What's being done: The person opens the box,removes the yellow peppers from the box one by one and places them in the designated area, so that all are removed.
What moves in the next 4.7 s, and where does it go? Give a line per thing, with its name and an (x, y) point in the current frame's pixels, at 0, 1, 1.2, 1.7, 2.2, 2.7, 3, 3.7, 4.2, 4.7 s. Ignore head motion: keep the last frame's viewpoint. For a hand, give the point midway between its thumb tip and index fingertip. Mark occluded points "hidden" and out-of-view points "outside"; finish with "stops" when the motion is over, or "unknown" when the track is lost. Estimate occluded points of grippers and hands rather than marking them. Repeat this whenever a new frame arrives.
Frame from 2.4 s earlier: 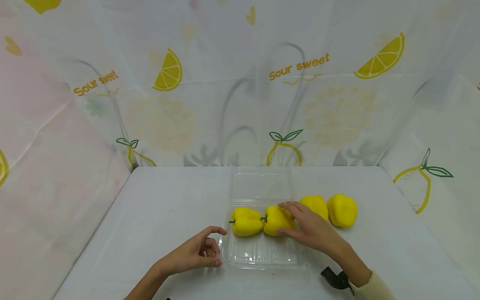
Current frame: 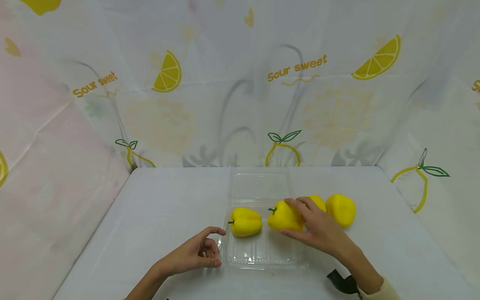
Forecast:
yellow bell pepper: (286, 217) (304, 214) (307, 214) (316, 222) (323, 230) (326, 238) (325, 240) (321, 244) stops
right hand: (279, 218) (301, 215) (304, 216) (314, 221) (320, 227) (324, 233) (323, 236) (320, 240) stops

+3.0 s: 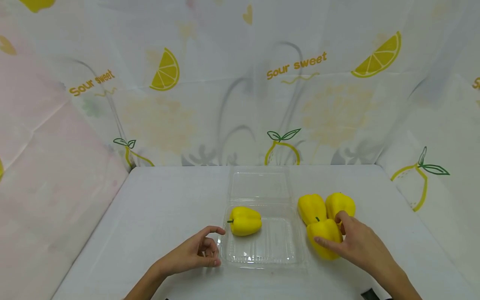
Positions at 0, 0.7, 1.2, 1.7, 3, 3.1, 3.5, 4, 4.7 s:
right hand: (322, 234) (319, 239) (319, 238) (318, 236) (304, 223) (300, 222) (285, 222) (268, 223) (253, 224)

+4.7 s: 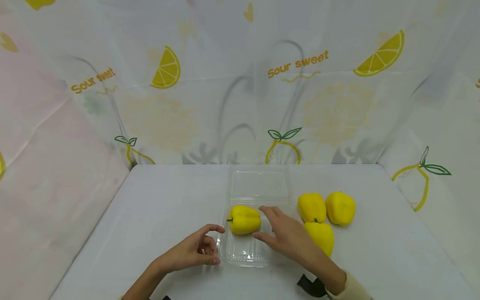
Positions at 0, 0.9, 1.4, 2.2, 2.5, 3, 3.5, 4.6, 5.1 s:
yellow bell pepper: (245, 220) (245, 220) (244, 220) (245, 220) (245, 221) (249, 218) (257, 218) (283, 211) (294, 211)
right hand: (252, 222) (239, 221) (237, 222) (237, 222) (238, 223) (243, 220) (251, 220) (277, 213) (287, 211)

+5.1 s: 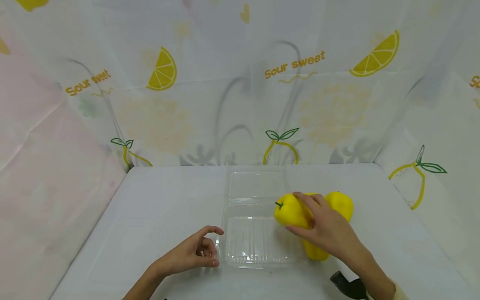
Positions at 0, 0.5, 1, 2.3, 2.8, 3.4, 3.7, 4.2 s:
yellow bell pepper: (293, 212) (304, 210) (315, 210) (341, 217) (347, 222) (351, 230) (352, 234) (350, 239)
right hand: (285, 212) (298, 209) (309, 208) (336, 212) (343, 218) (348, 226) (348, 229) (346, 233)

